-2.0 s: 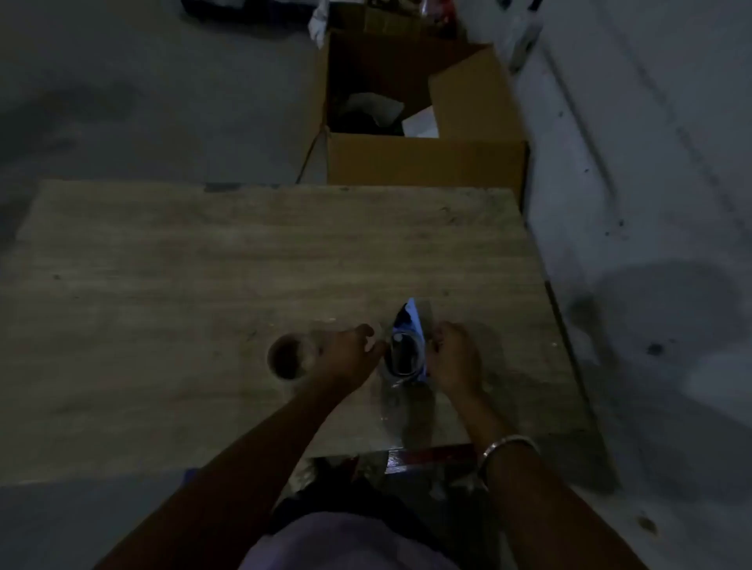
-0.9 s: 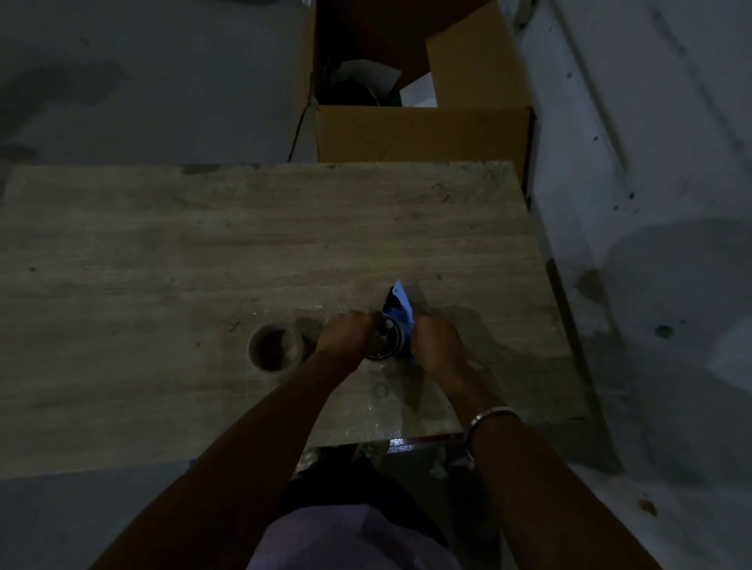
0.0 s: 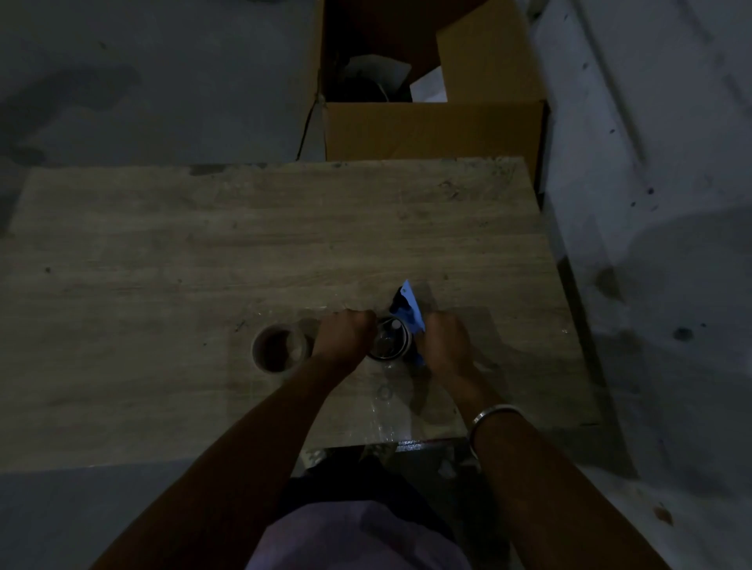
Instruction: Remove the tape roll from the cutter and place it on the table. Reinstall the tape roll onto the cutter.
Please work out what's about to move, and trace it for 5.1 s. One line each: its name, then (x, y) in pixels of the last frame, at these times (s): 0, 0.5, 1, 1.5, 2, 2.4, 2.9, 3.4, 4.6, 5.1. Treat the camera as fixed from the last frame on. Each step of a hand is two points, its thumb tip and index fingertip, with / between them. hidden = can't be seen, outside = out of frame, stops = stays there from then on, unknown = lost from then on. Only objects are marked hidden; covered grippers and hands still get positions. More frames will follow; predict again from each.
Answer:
blue tape cutter: (405, 321) (405, 319) (409, 319) (389, 326) stops
thin, nearly empty tape roll: (389, 338) (390, 337) (390, 334) (384, 304) (386, 270) (366, 260) (278, 240) (111, 254) (7, 305) (13, 306)
left hand: (371, 319)/(367, 324) (375, 321)/(372, 320) (375, 314)/(367, 325) (362, 295)/(359, 303) (367, 266)/(369, 283) (322, 279)/(285, 236) (210, 284)/(147, 247) (65, 305)/outside outside (49, 324)/outside
right hand: (422, 330)/(425, 330) (421, 324)/(424, 323) (430, 331)/(429, 326) (421, 299)/(426, 308) (361, 298)/(406, 236) (347, 286)/(383, 229) (260, 270)/(285, 206) (95, 283)/(111, 223) outside (56, 313)/(36, 240)

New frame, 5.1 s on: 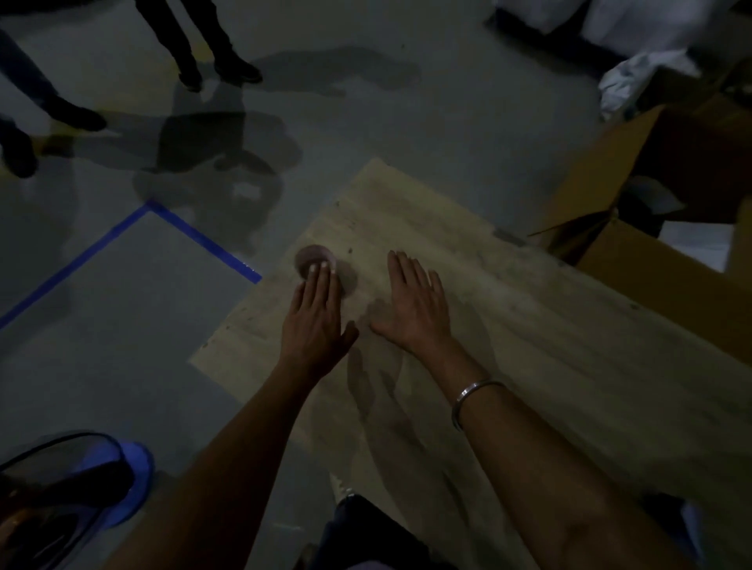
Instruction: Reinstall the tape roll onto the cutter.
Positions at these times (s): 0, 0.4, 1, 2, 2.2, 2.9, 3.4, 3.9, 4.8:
blue tape cutter: (677, 523) (677, 523) (677, 523) outside outside outside outside outside outside
thick clear tape roll: (521, 477) (521, 477) (521, 477) (521, 477) (521, 477) (521, 477) (521, 477) (520, 476) (603, 527)
left hand: (363, 324)/(334, 271) (493, 386)/(481, 325) (623, 500)/(627, 439) (668, 558)/(642, 511) (656, 553)/(639, 523) (655, 560)/(639, 511) outside/(623, 552) (512, 475)/(501, 446) (601, 536)/(598, 533)
right hand: (375, 319)/(401, 253) (521, 398)/(573, 339) (671, 512)/(707, 477) (680, 552)/(691, 532) (683, 550)/(682, 531) outside/(708, 555) outside (560, 525)/(572, 503) (641, 557)/outside

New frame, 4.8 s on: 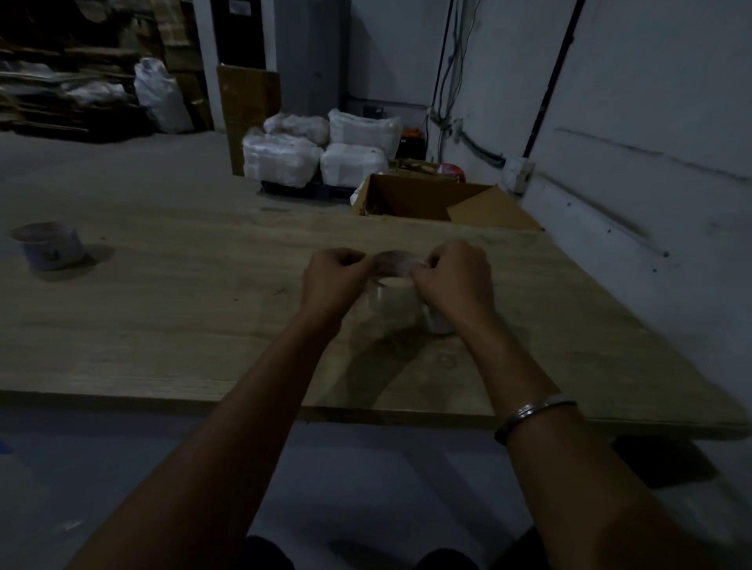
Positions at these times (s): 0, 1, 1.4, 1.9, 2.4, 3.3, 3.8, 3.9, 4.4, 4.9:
blue tape cutter: (441, 323) (441, 323) (441, 323) (498, 302) (507, 304) (521, 310) (520, 310) (522, 309) (523, 310) (523, 302)
thick clear tape roll: (396, 280) (444, 309) (448, 312) (443, 310) (442, 308) (447, 311) (452, 310) stops
left hand: (376, 255)/(380, 265) (427, 286)/(426, 304) (425, 285)/(428, 299) (420, 308)/(434, 297) (433, 321)/(425, 291) (422, 306)/(418, 295) (441, 310)/(425, 300) (446, 311)/(427, 302) (446, 322)/(430, 311) (472, 341)/(446, 305)
right hand: (416, 259)/(433, 279) (471, 287)/(487, 297) (498, 280)/(500, 301) (484, 324)/(500, 307) (494, 321)/(484, 319) (500, 321)/(482, 321) (495, 317)/(479, 318) (493, 316)/(479, 317) (495, 313)/(485, 296) (474, 317)/(461, 312)

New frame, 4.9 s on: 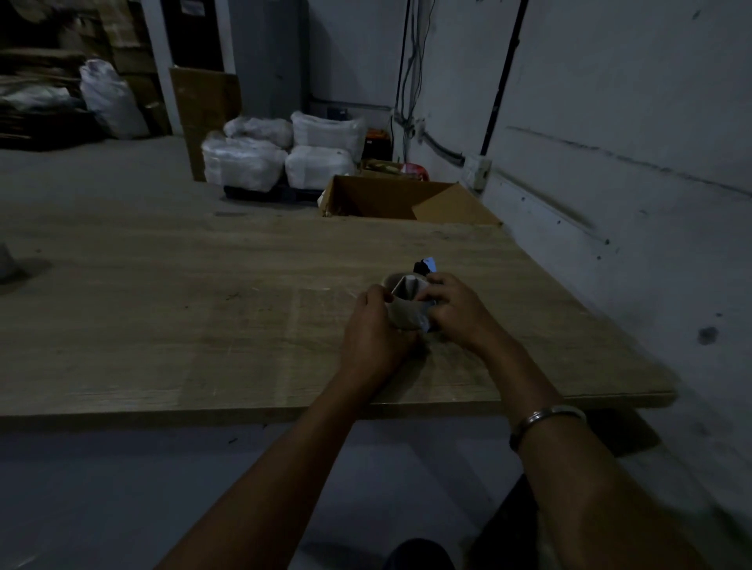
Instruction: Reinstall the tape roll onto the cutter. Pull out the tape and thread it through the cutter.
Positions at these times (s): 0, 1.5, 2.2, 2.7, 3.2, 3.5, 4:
blue tape cutter: (424, 288) (438, 311) (434, 327) (437, 328) (433, 327) stops
thick clear tape roll: (407, 301) (456, 302) (459, 306) stops
left hand: (421, 333)/(395, 299) (428, 314)/(415, 277) (458, 255)/(441, 278) (448, 267)/(440, 284) (425, 278)/(422, 288) (417, 283)/(415, 294) (422, 275)/(420, 289)
right hand: (425, 310)/(413, 306) (475, 277)/(473, 286) (458, 269)/(458, 283) (454, 274)/(457, 287) (456, 273)/(462, 289) (464, 274)/(470, 289) (451, 274)/(457, 290)

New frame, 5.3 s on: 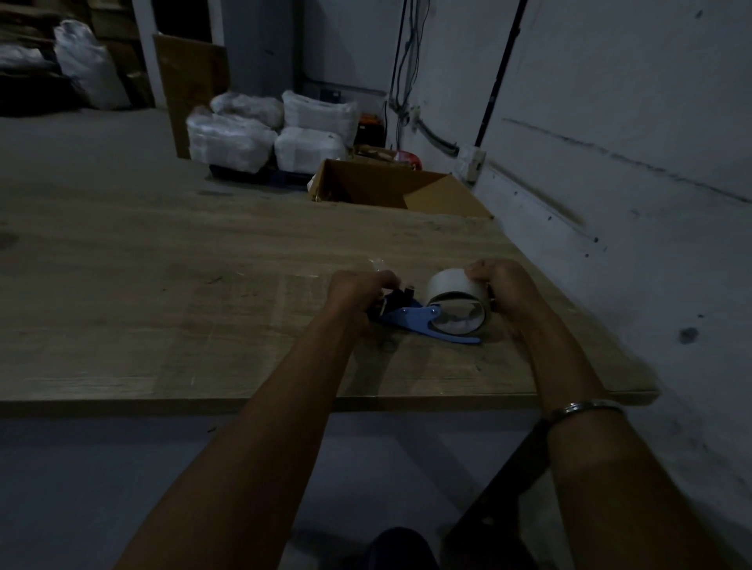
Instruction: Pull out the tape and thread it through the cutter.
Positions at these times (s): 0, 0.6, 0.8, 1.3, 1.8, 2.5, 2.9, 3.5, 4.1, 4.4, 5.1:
blue tape cutter: (419, 316) (431, 319) (432, 318) (433, 315) (435, 317) (436, 326) (436, 321) (436, 320) (433, 320) (434, 320) (439, 325)
thick clear tape roll: (457, 303) (471, 312) (474, 312) (474, 310) (479, 317) (476, 320) (476, 319) (476, 318) (474, 320) (472, 321) (475, 330)
left hand: (400, 279)/(389, 285) (411, 277)/(397, 283) (411, 278)/(402, 283) (402, 278)/(399, 281) (416, 264)/(411, 269) (424, 260)/(418, 268) (433, 266)/(420, 278) (425, 272)/(424, 277) (424, 271)/(419, 279) stops
right hand: (466, 269)/(463, 276) (446, 281)/(459, 289) (448, 281)/(459, 289) (457, 278)/(464, 286) (433, 282)/(442, 286) (434, 291)/(440, 293) (436, 285)/(435, 284) (439, 284)/(446, 290) stops

